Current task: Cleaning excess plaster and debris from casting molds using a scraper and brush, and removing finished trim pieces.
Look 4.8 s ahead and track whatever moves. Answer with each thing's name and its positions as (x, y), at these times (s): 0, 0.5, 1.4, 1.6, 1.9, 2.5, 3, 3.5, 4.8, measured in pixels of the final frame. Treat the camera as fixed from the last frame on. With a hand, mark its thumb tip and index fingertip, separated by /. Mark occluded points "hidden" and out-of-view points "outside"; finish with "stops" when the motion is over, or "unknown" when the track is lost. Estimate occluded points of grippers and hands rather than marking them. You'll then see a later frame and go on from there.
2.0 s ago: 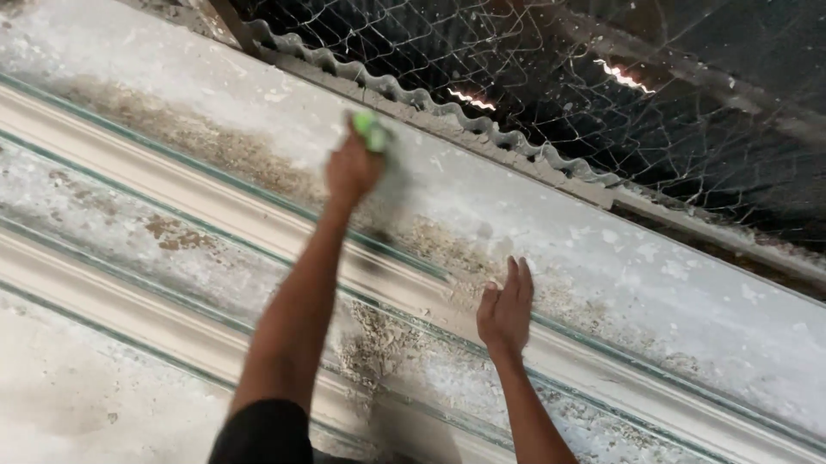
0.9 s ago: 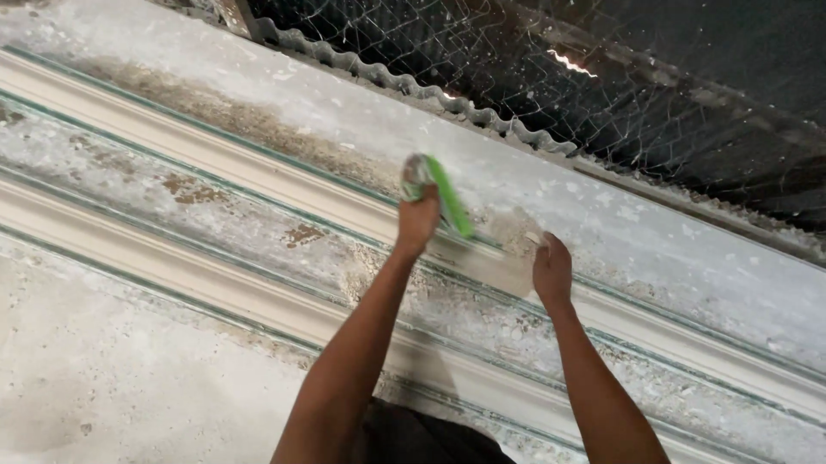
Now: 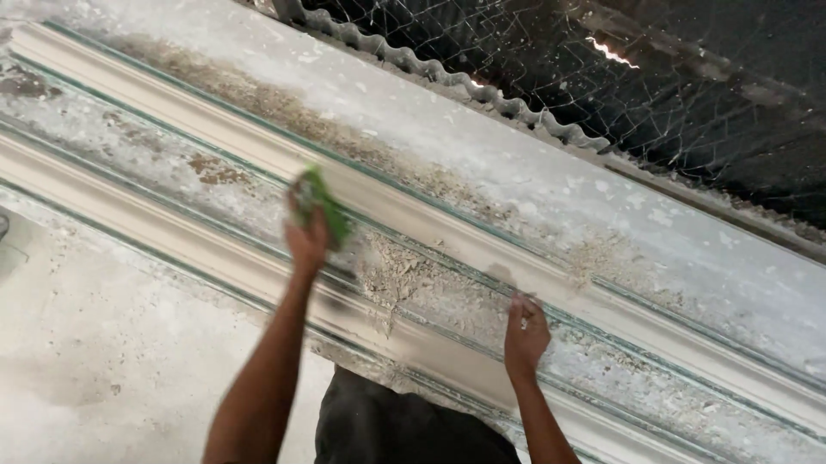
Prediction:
green scrub brush: (319, 209) (320, 185) (381, 299) (462, 357) (221, 256) (171, 292) (432, 431) (356, 378) (403, 437)
left hand: (321, 200)/(318, 178) (322, 185)/(309, 153) (382, 289)/(385, 300) (445, 331)/(447, 303) (244, 249)/(224, 219) (185, 281)/(161, 246) (419, 430)/(412, 376) (365, 386)/(353, 371) (406, 433)/(382, 385)
right hand: (517, 303)/(528, 295) (509, 310)/(522, 288) (474, 319)/(478, 294) (481, 310)/(477, 290) (473, 318)/(470, 328) (495, 365)/(513, 334) (511, 374)/(525, 341) (490, 409)/(474, 421) outside

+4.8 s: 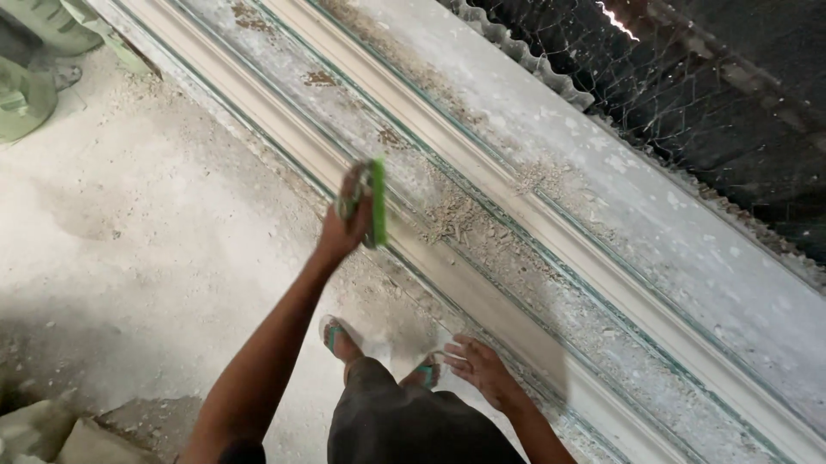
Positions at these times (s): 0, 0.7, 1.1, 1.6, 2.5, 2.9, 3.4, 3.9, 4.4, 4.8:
green scrub brush: (366, 202) (374, 162) (499, 281) (498, 253) (460, 130) (542, 226) (542, 209) (551, 174) (515, 56) (691, 244)
left hand: (370, 193)/(364, 163) (388, 160)/(373, 129) (502, 257)/(499, 229) (496, 251)/(495, 232) (464, 129)/(458, 99) (538, 212)/(540, 184) (545, 191)/(525, 167) (552, 179)/(545, 147) (522, 67)/(514, 62) (669, 249)/(681, 236)
right hand: (465, 343)/(453, 340) (508, 305)/(503, 294) (535, 293)/(547, 273) (532, 293)/(549, 276) (530, 286)/(551, 269) (527, 287)/(549, 271) (522, 290)/(548, 274) (519, 288)/(548, 267) (644, 274)/(671, 257) (653, 267)/(674, 253)

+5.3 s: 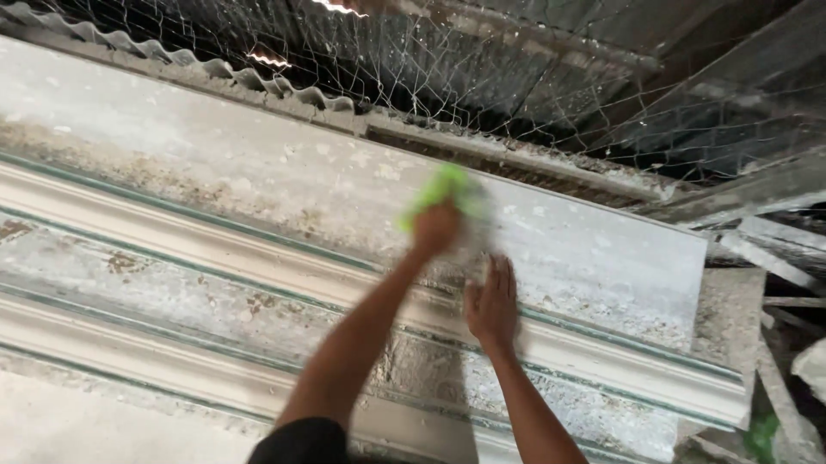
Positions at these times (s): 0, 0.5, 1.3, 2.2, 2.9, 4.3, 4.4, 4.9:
green scrub brush: (441, 196) (286, 182) (429, 272) (446, 328) (409, 357) (145, 353) (237, 352) (110, 385)
left hand: (453, 210)/(448, 207) (300, 186)/(278, 161) (450, 276)/(410, 252) (449, 338)/(437, 294) (404, 355)/(385, 315) (171, 357)/(145, 323) (247, 346)/(240, 329) (119, 385)/(84, 358)
right hand: (471, 279)/(491, 253) (477, 274)/(498, 250) (554, 299)/(558, 280) (490, 338)/(480, 336) (479, 382)/(497, 355) (465, 399)/(482, 371) (465, 397)/(481, 371) (483, 394)/(494, 369)

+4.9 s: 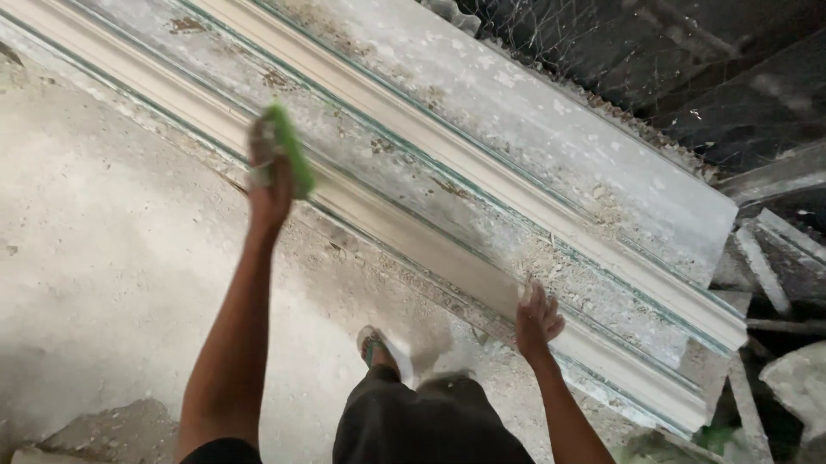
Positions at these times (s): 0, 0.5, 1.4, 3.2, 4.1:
green scrub brush: (283, 152) (442, 296) (409, 261) outside (671, 406)
left hand: (292, 153)/(271, 122) (426, 289)/(423, 250) (405, 263)/(392, 233) outside/(724, 452) (682, 425)/(643, 398)
right hand: (523, 305)/(538, 285) (519, 309)/(539, 290) (538, 375)/(527, 370) (693, 434)/(672, 426) (731, 448)/(711, 447)

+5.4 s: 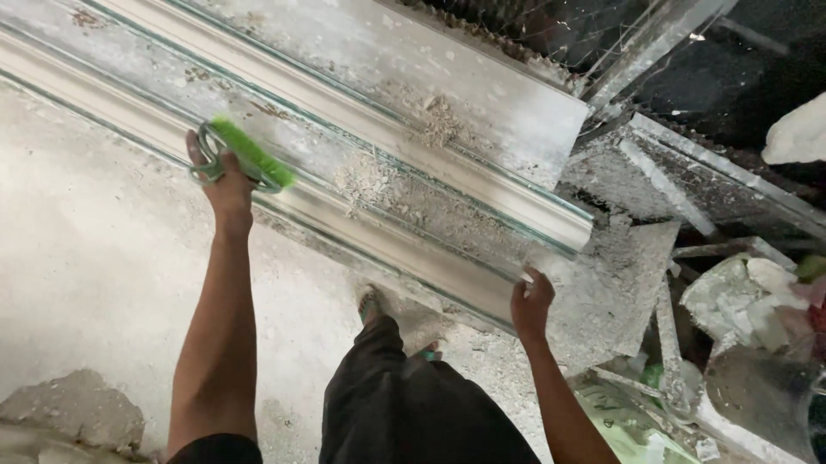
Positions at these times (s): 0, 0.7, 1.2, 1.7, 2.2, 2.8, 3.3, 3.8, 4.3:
green scrub brush: (241, 156) (275, 152) (314, 136) (433, 203) (425, 169) (330, 132) (306, 40) (389, 66) (489, 148)
left hand: (235, 147)/(206, 136) (284, 141)/(259, 119) (311, 119)/(298, 92) (426, 188)/(420, 167) (419, 170)/(408, 139) (316, 136)/(305, 123) (317, 41)/(309, 29) (391, 53)/(383, 24) (486, 135)/(480, 115)
right hand: (522, 281)/(524, 267) (494, 266)/(496, 264) (498, 265)/(499, 257) (495, 248)/(519, 241) (491, 249)/(514, 234) (491, 247)/(514, 230) (496, 255)/(519, 235) (525, 230)/(552, 216) (549, 174)/(571, 161)

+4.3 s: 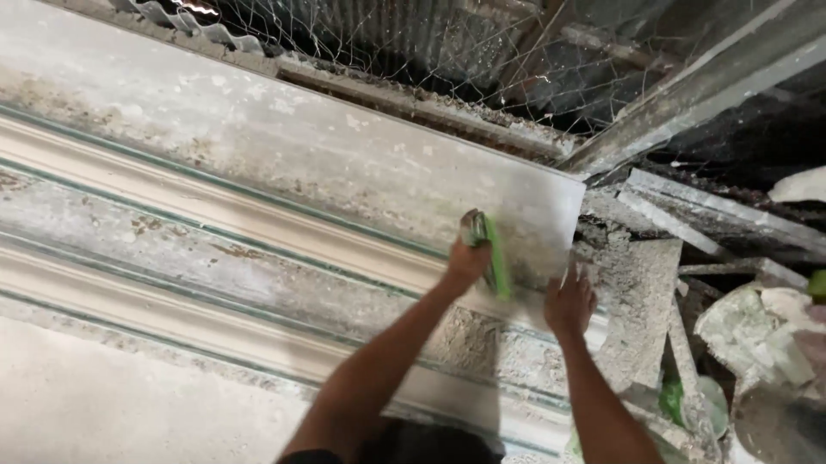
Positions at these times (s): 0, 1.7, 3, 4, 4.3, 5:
green scrub brush: (489, 251) (421, 221) (582, 256) (359, 264) (517, 321) (593, 372)
left hand: (484, 239)/(474, 214) (422, 235)/(413, 228) (582, 262)/(573, 243) (372, 258)/(340, 240) (519, 330)/(507, 291) (592, 369)/(564, 327)
right hand: (557, 274)/(578, 254) (602, 286)/(616, 266) (633, 300)/(622, 298) (625, 364)/(606, 357) (582, 354)/(552, 351) (615, 353)/(591, 349)

